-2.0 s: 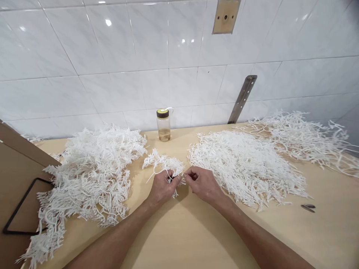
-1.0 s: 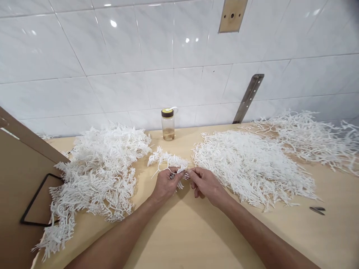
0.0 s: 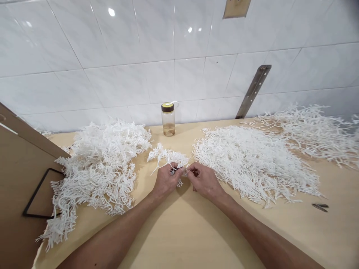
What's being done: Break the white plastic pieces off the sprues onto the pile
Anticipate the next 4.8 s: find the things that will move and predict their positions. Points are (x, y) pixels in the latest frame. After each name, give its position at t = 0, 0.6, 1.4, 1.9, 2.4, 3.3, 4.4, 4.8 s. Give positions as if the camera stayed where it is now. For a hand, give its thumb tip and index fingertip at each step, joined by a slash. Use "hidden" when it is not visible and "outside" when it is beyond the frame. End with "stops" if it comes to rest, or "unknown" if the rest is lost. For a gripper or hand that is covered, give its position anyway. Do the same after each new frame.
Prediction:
right hand: (188, 171)/(187, 174) (193, 169)/(194, 172) (185, 169)/(184, 175) stops

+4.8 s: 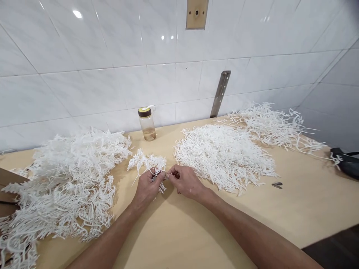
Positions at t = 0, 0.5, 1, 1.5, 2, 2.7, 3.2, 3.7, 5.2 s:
right hand: (168, 174)/(168, 178) (164, 185)/(163, 189) (201, 152)/(199, 150) (166, 176)/(166, 178) (168, 175)/(167, 178) (166, 180)/(166, 186) (176, 170)/(175, 169) (214, 145)/(212, 141) (163, 181)/(174, 185)

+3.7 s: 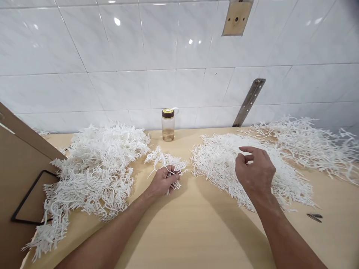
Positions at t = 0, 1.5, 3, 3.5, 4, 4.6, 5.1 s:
left hand: (183, 176)/(178, 176) (182, 172)/(179, 178) (186, 181)/(184, 185) (186, 183)/(183, 187) (185, 178)/(184, 180) (184, 178)/(185, 182) (184, 178)/(185, 183)
right hand: (240, 155)/(238, 150) (180, 181)/(191, 188) (190, 178)/(188, 182) (197, 172)/(194, 177) (214, 162)/(211, 160) (188, 178)/(185, 181) (189, 178)/(186, 181)

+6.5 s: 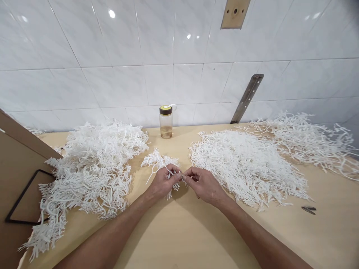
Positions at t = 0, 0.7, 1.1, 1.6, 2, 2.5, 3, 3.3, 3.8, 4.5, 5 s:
left hand: (183, 174)/(181, 175) (183, 177)/(182, 174) (181, 176)/(181, 178) (184, 178)/(184, 184) (183, 174)/(181, 179) stops
right hand: (184, 176)/(183, 181) (185, 176)/(184, 181) (187, 176)/(184, 178) (187, 176)/(186, 180) (218, 156)/(217, 157) (186, 176)/(183, 179) (186, 177)/(186, 181) (184, 174)/(185, 179) (187, 177)/(185, 180) (185, 179)/(184, 185) (226, 153)/(227, 152)

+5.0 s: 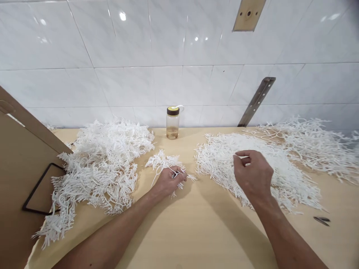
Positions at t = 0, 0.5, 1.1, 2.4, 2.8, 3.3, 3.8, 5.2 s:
left hand: (188, 173)/(185, 179) (190, 174)/(186, 181) (189, 176)/(184, 181) (186, 170)/(185, 178) (175, 159)/(185, 167) (179, 163)/(187, 162) (185, 167)/(185, 169) (193, 176)/(188, 187)
right hand: (234, 156)/(235, 155) (192, 178)/(189, 181) (194, 180)/(192, 184) (197, 173)/(198, 174) (237, 154)/(237, 151) (187, 180)/(187, 186) (194, 175)/(192, 178) (195, 175)/(193, 178)

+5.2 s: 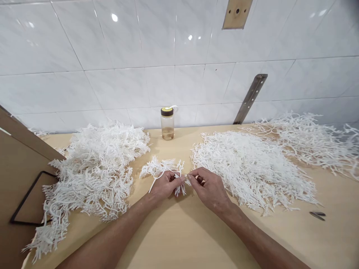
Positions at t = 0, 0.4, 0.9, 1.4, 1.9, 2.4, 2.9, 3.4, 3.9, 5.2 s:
left hand: (189, 177)/(184, 190) (191, 181)/(186, 188) (187, 177)/(183, 182) (184, 177)/(183, 181) (188, 178)/(185, 181) (186, 179)/(184, 185) (185, 175)/(181, 182) (186, 174)/(182, 183) unknown
right hand: (191, 176)/(189, 179) (191, 177)/(189, 181) (230, 157)/(229, 152) (188, 179)/(185, 182) (190, 179)/(188, 183) (190, 178)/(190, 183) (222, 160)/(219, 159) (188, 178)/(186, 182) (181, 196)/(180, 203) (186, 183)/(187, 189)

